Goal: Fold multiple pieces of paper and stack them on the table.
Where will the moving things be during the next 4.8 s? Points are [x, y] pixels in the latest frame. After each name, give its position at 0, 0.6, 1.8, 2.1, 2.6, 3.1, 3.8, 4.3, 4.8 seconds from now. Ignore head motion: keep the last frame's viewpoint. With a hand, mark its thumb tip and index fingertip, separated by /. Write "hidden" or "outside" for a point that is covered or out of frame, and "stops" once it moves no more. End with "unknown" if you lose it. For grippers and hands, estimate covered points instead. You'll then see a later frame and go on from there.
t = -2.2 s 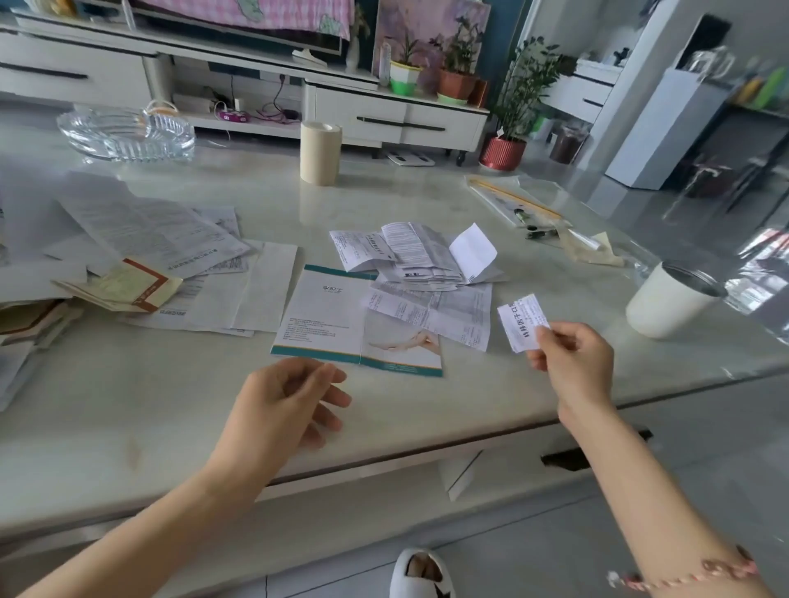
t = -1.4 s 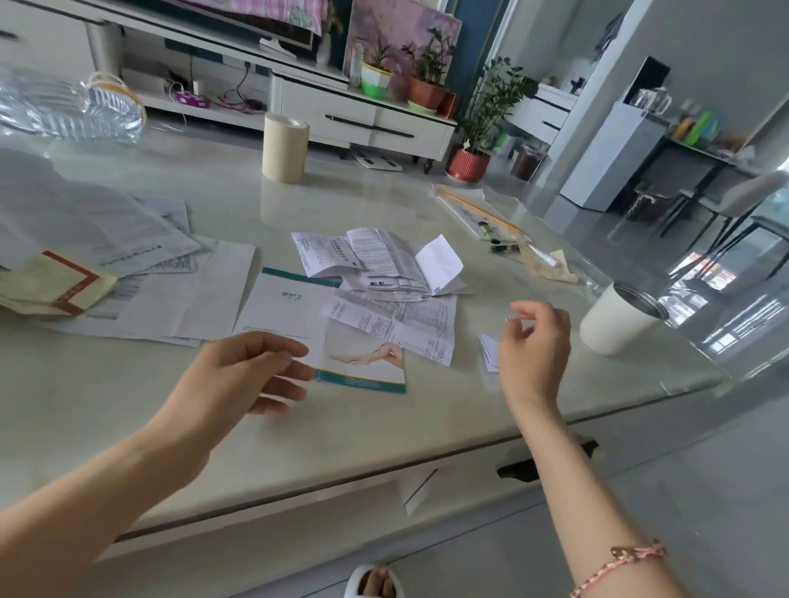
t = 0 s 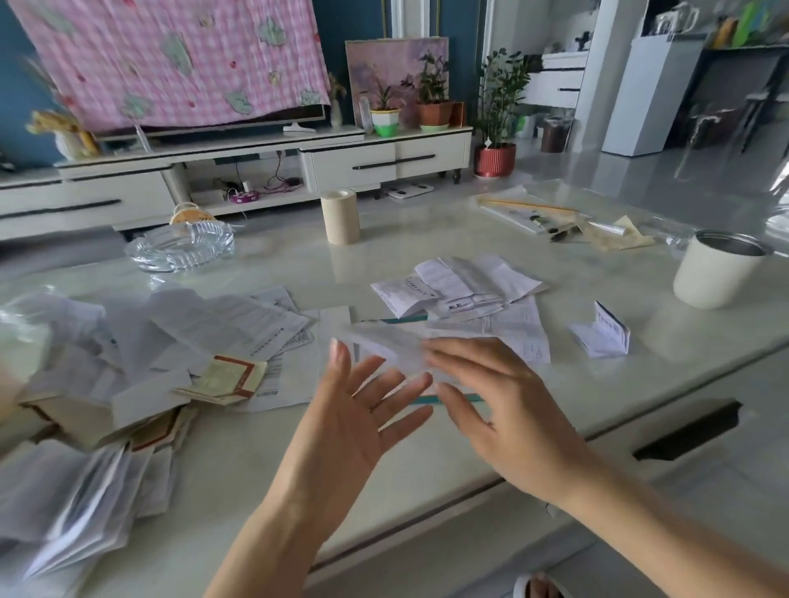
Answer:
small white slip with QR code: [392, 346] [412, 401] [416, 409] [425, 417] [432, 422] [639, 302] [564, 328] [562, 331] [561, 307]
left hand: [342, 334]/[398, 351] [408, 399]/[435, 400] [403, 401]/[415, 379] [409, 399]/[412, 418] [406, 404]/[409, 424] [407, 414]/[428, 422] [415, 431]/[436, 434] [421, 429]/[439, 435] [424, 419]/[440, 425]
right hand: [435, 381]/[418, 350] [421, 402]/[407, 392] [424, 398]/[417, 386] [432, 400]/[426, 404] [433, 390]/[455, 409] [655, 323]/[646, 329] [573, 349]/[554, 342] [563, 352]/[550, 338] [566, 322]/[559, 313]

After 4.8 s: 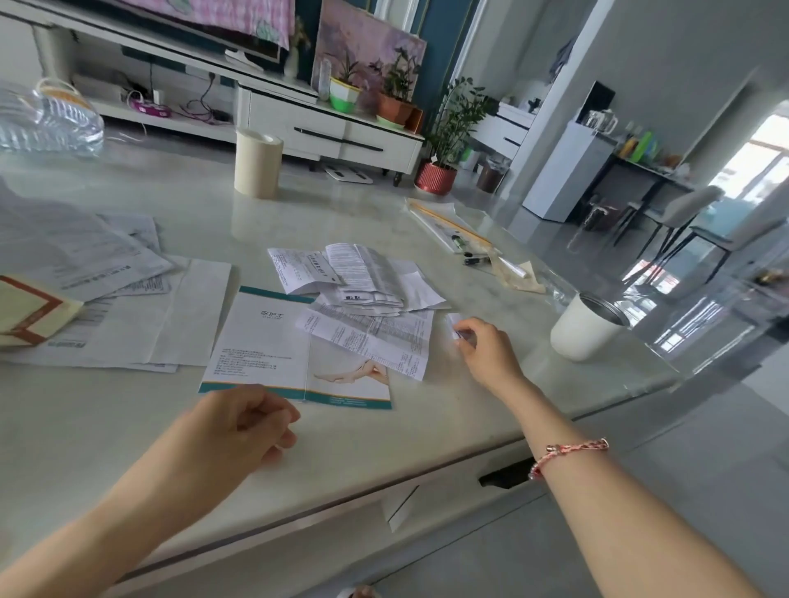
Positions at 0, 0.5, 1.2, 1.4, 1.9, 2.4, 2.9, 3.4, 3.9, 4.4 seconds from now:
small white slip with QR code: [457, 327] [491, 316] stops
small instruction leaflet with black logo: [302, 269] [302, 269] [250, 224] [265, 290] [284, 394] [293, 383] [265, 384] [516, 293] [502, 342] [501, 343]
left hand: [279, 416]/[295, 425] [265, 372]/[284, 383] [209, 304]/[220, 305] [179, 246]/[176, 261] [256, 342]/[263, 354] [228, 317]/[268, 359] [240, 355]/[257, 366] [260, 371]/[282, 381] [268, 390]/[293, 396] [263, 355]/[287, 358]
right hand: [458, 342]/[454, 332] [410, 282]/[393, 271] [302, 215]/[274, 218] [321, 238]/[291, 268] [293, 337]/[322, 302] [312, 380]/[279, 373] [301, 364]/[275, 364] [526, 316]/[534, 300] [506, 350]/[498, 357] [413, 302]/[400, 286]

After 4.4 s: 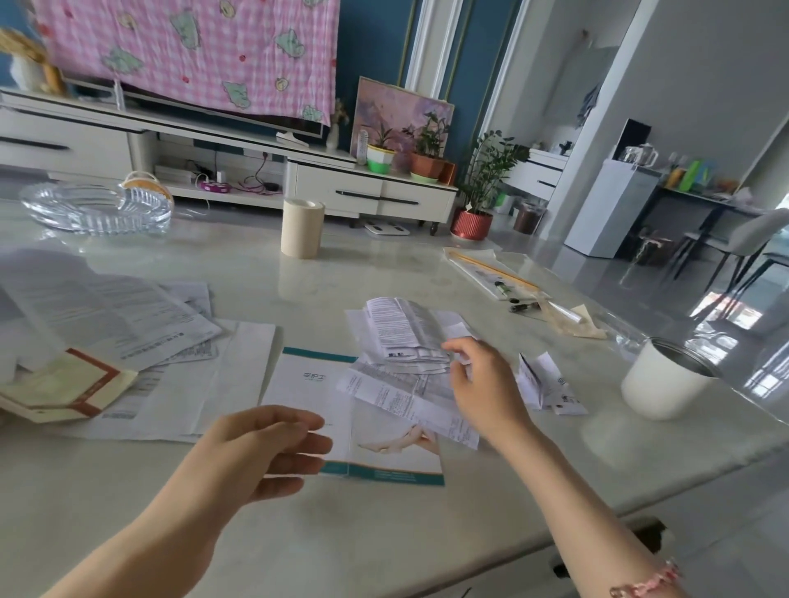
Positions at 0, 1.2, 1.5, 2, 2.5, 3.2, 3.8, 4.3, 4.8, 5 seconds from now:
large creased printed sheet: hidden [382, 328] [402, 349] [449, 315] [336, 363] [262, 442] [314, 455] [333, 471] [314, 464] [319, 451]
large creased printed sheet: [402, 330] [311, 369] [293, 391] [256, 411] stops
left hand: [301, 427]/[327, 430] [294, 423]/[315, 431] [274, 432]/[294, 433] [292, 406]/[310, 416] [270, 393]/[295, 378] [268, 411]/[308, 385] [297, 416]/[297, 422] [287, 421]/[306, 426] [320, 462]/[342, 482] [314, 443]/[338, 439]
right hand: [458, 359]/[443, 342] [420, 336]/[424, 359] [444, 326]/[446, 371] [526, 307]/[504, 295] [445, 355]/[433, 319] [329, 524]/[287, 396] [341, 440]/[358, 448] [332, 436]/[329, 455] [339, 446]/[329, 448] [359, 405]/[343, 441]

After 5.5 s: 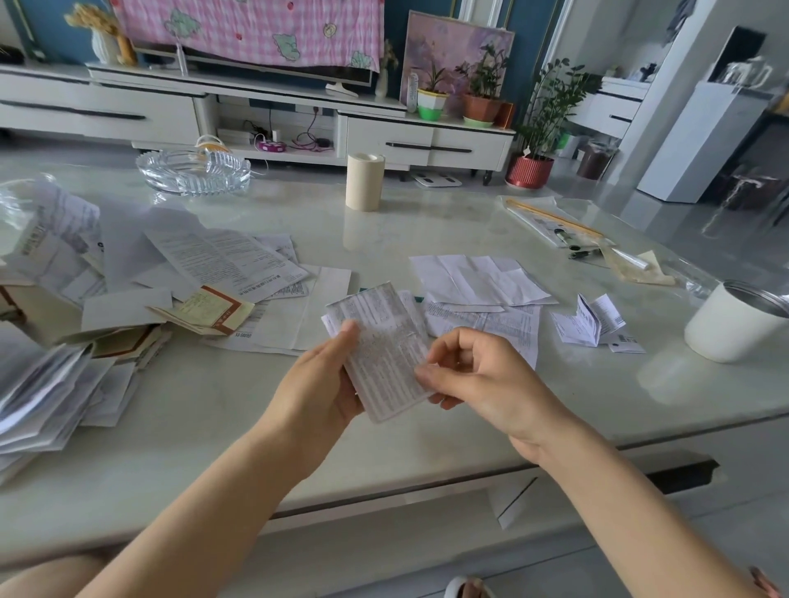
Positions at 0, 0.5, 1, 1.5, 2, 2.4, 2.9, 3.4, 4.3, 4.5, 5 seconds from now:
large creased printed sheet: [382, 351] [406, 371] [409, 426] [417, 427] [412, 419] [422, 415] [404, 422] [416, 421] [397, 378] [403, 418] [364, 460]
left hand: [359, 321]/[397, 331] [387, 341]/[400, 349] [402, 371]/[389, 390] [418, 366]/[389, 402] [408, 355]/[393, 405] [420, 375]/[424, 401] [411, 361]/[415, 398] [419, 365]/[427, 387] [392, 329]/[398, 359] [380, 310]/[381, 335] [382, 327]/[342, 365]
right hand: [411, 373]/[422, 364] [415, 329]/[410, 298] [411, 356]/[408, 373] [399, 354]/[403, 361] [400, 338]/[414, 352] [410, 339]/[424, 356] [393, 345]/[409, 355] [466, 377]/[471, 386] [413, 326]/[414, 341] [397, 345]/[408, 365] [360, 404]/[389, 427]

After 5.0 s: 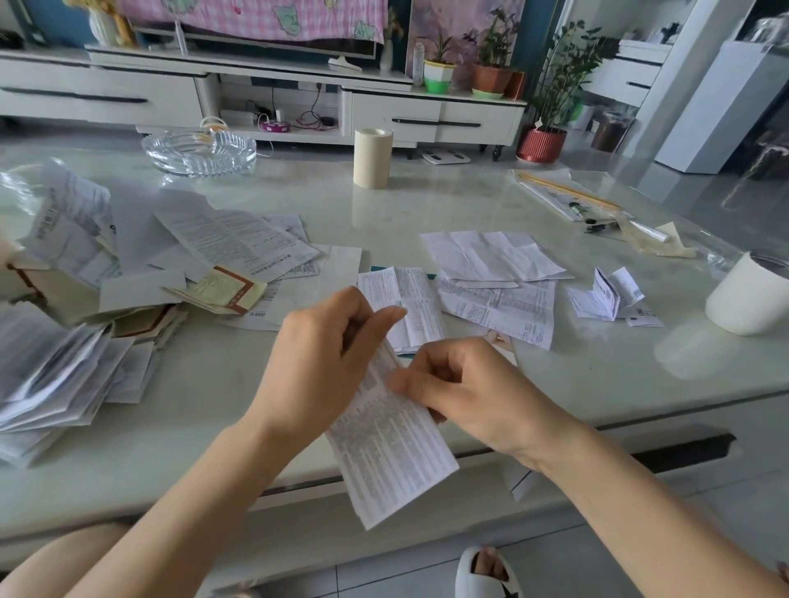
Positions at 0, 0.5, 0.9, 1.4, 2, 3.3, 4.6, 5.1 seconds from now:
large creased printed sheet: [385, 432] [329, 329] [303, 310] [340, 316] [378, 310] [612, 340] [623, 339] [623, 339]
large creased printed sheet: [407, 303] [407, 303] [407, 303] [407, 303] [407, 303] [407, 303] [390, 301] [550, 202]
large creased printed sheet: hidden hidden hidden hidden hidden hidden [400, 342] [367, 305]
left hand: [399, 300]/[360, 338] [297, 218]/[275, 276] [262, 224]/[262, 286] [315, 259]/[309, 317] [359, 312]/[374, 307] [392, 348]/[420, 352] [326, 318]/[351, 310] [343, 296]/[361, 303]
right hand: [379, 377]/[408, 399] [381, 381]/[373, 367] [352, 337]/[358, 323] [352, 329]/[346, 300] [400, 326]/[396, 308] [621, 345]/[630, 341] [428, 306]/[434, 324] [616, 202]/[604, 218]

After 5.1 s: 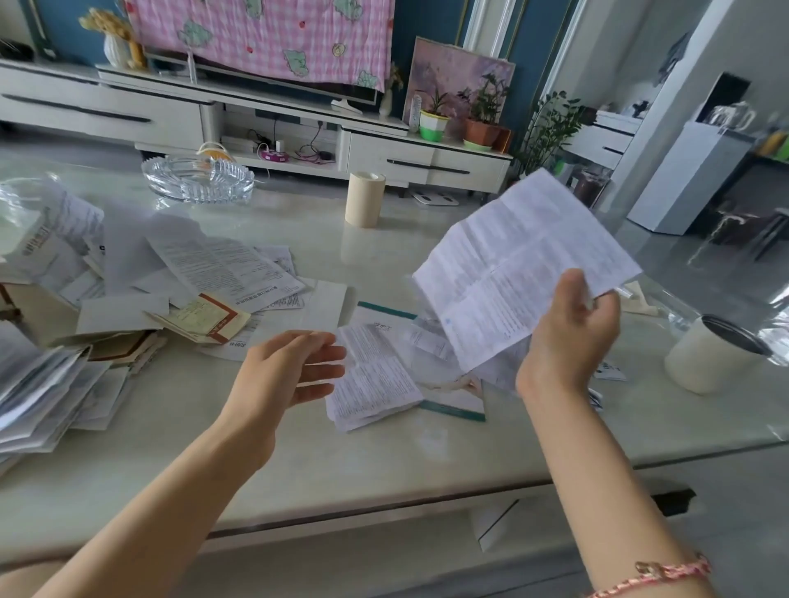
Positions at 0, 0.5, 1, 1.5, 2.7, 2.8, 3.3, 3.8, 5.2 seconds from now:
large creased printed sheet: [518, 265] [397, 339] [344, 338] [395, 370] [394, 399] [406, 398] [565, 385] [562, 373] [562, 373]
large creased printed sheet: [371, 376] [371, 376] [371, 376] [371, 376] [371, 376] [371, 376] [371, 376] [371, 376] [394, 372]
left hand: [323, 335]/[341, 343] [388, 344]/[414, 351] [354, 341]/[370, 323] [359, 347]/[385, 363] [379, 359]/[383, 385] [382, 368]/[391, 392] [378, 398]/[401, 408] [396, 404]/[375, 337] [372, 356]/[356, 302]
right hand: [577, 269]/[566, 282] [453, 335]/[440, 327] [404, 360]/[441, 331] [419, 379]/[406, 365] [391, 382]/[384, 401] [407, 384]/[409, 397] [569, 389]/[575, 401] [625, 349]/[627, 361] [423, 342]/[411, 355]

